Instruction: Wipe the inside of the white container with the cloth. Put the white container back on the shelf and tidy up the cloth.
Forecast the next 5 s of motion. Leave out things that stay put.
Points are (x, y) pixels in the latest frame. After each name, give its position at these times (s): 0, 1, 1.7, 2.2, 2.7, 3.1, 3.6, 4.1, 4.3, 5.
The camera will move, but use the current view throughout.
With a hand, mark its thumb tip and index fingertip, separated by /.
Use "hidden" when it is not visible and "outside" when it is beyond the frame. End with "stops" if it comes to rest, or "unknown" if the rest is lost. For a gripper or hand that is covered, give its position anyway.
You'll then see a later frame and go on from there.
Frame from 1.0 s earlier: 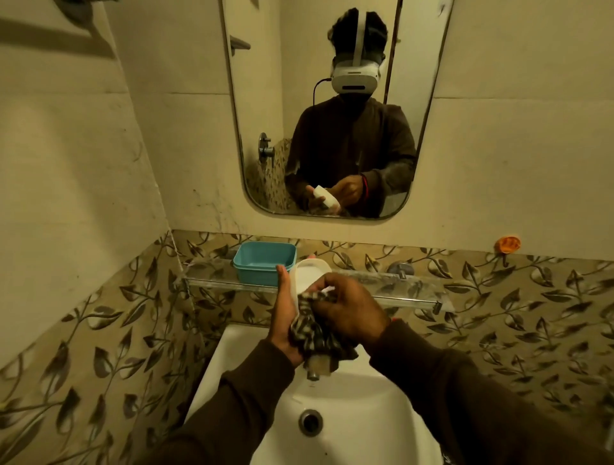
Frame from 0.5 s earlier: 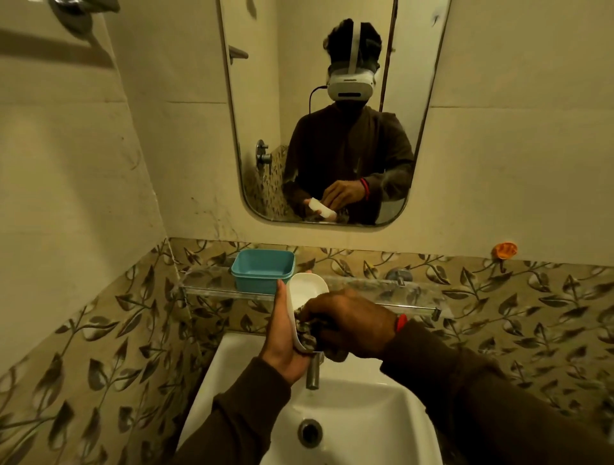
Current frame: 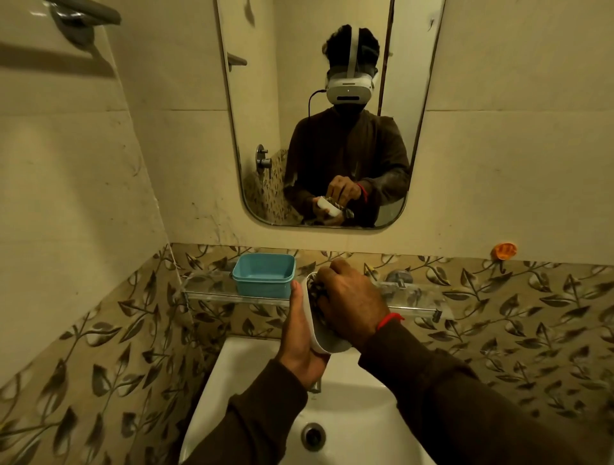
white soap container: (317, 321) (305, 302) (309, 280) (341, 279) (341, 284) stops
checkered cloth: (318, 295) (309, 328) (373, 338) (367, 314) (368, 314) (379, 376) (359, 379) (360, 385) (363, 387) (375, 368)
left hand: (298, 281)/(331, 280) (280, 281)/(314, 289) (287, 270)/(276, 258) (325, 283)/(316, 268) (327, 286)/(315, 274) (341, 328)/(348, 326) (350, 348)/(370, 361) (343, 351)/(357, 357) (336, 357)/(344, 358) (348, 362)/(351, 359)
right hand: (314, 289)/(314, 271) (307, 335)/(297, 319) (343, 293)/(346, 292) (361, 289)/(361, 288) (358, 287)/(363, 278) (370, 346)/(369, 341) (347, 377)/(346, 358) (358, 387)/(356, 359) (365, 383)/(357, 370) (379, 358)/(375, 360)

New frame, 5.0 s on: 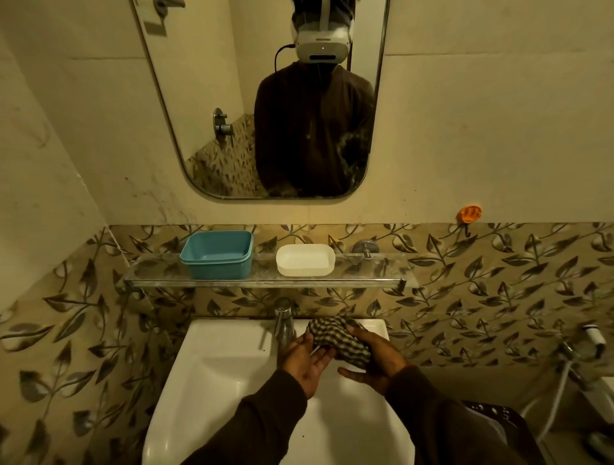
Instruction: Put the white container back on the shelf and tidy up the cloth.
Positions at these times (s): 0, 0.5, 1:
checkered cloth: (341, 341) (342, 329) (349, 332)
right hand: (343, 332)/(341, 334) (358, 328)/(361, 319) (368, 334)/(365, 324)

